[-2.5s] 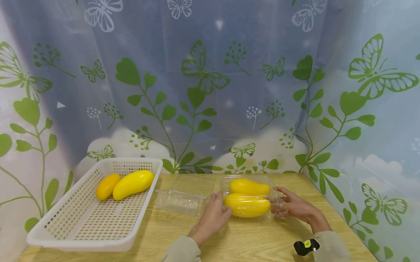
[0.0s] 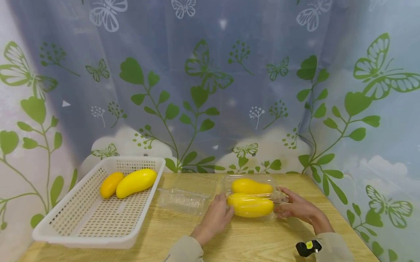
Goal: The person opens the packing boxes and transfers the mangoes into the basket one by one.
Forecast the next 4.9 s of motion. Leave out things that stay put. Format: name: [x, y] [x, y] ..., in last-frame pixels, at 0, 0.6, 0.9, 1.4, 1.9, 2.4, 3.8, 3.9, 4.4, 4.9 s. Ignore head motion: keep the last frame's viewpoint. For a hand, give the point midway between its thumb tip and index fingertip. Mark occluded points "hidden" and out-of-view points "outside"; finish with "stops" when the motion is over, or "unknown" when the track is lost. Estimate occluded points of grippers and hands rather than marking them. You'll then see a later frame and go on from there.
left hand: [227, 196] [227, 196] [227, 200] [228, 198] [228, 191] [230, 181] [228, 156] [227, 154] [229, 159] [244, 184]

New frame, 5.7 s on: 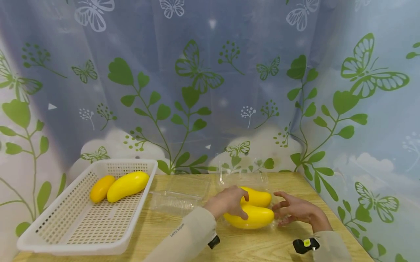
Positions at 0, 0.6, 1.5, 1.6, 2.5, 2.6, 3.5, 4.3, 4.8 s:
long yellow mango: [249, 216] [249, 217] [249, 217] [249, 217] [250, 214] [250, 213] [251, 208] [248, 209] [246, 208]

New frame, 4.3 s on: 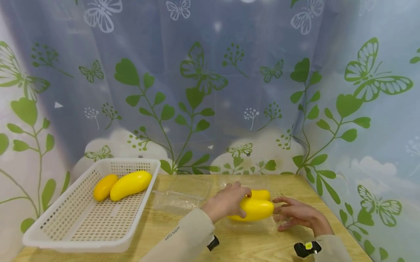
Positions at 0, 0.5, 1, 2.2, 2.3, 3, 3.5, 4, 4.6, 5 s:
long yellow mango: [250, 210] [248, 209] [245, 207] [226, 203] [224, 203] [215, 199] [210, 196] [202, 191] [194, 187] [186, 183]
left hand: [246, 204] [244, 203] [240, 201] [225, 195] [224, 195] [216, 190] [211, 188] [203, 183] [197, 178] [189, 175]

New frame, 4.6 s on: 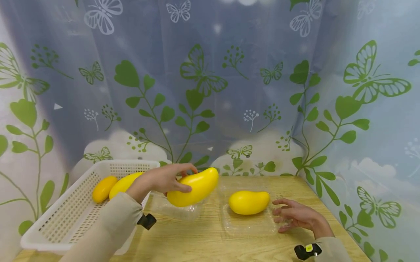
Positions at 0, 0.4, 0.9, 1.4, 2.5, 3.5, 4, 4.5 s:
long yellow mango: [194, 188] [186, 185] [173, 181] [162, 180] [128, 185] [112, 196] [106, 197] [99, 199]
left hand: [196, 180] [189, 176] [176, 174] [168, 173] [134, 177] [120, 184] [115, 186] [108, 188]

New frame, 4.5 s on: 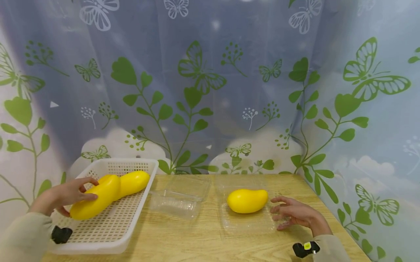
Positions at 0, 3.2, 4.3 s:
long yellow mango: [97, 199] hidden [94, 209]

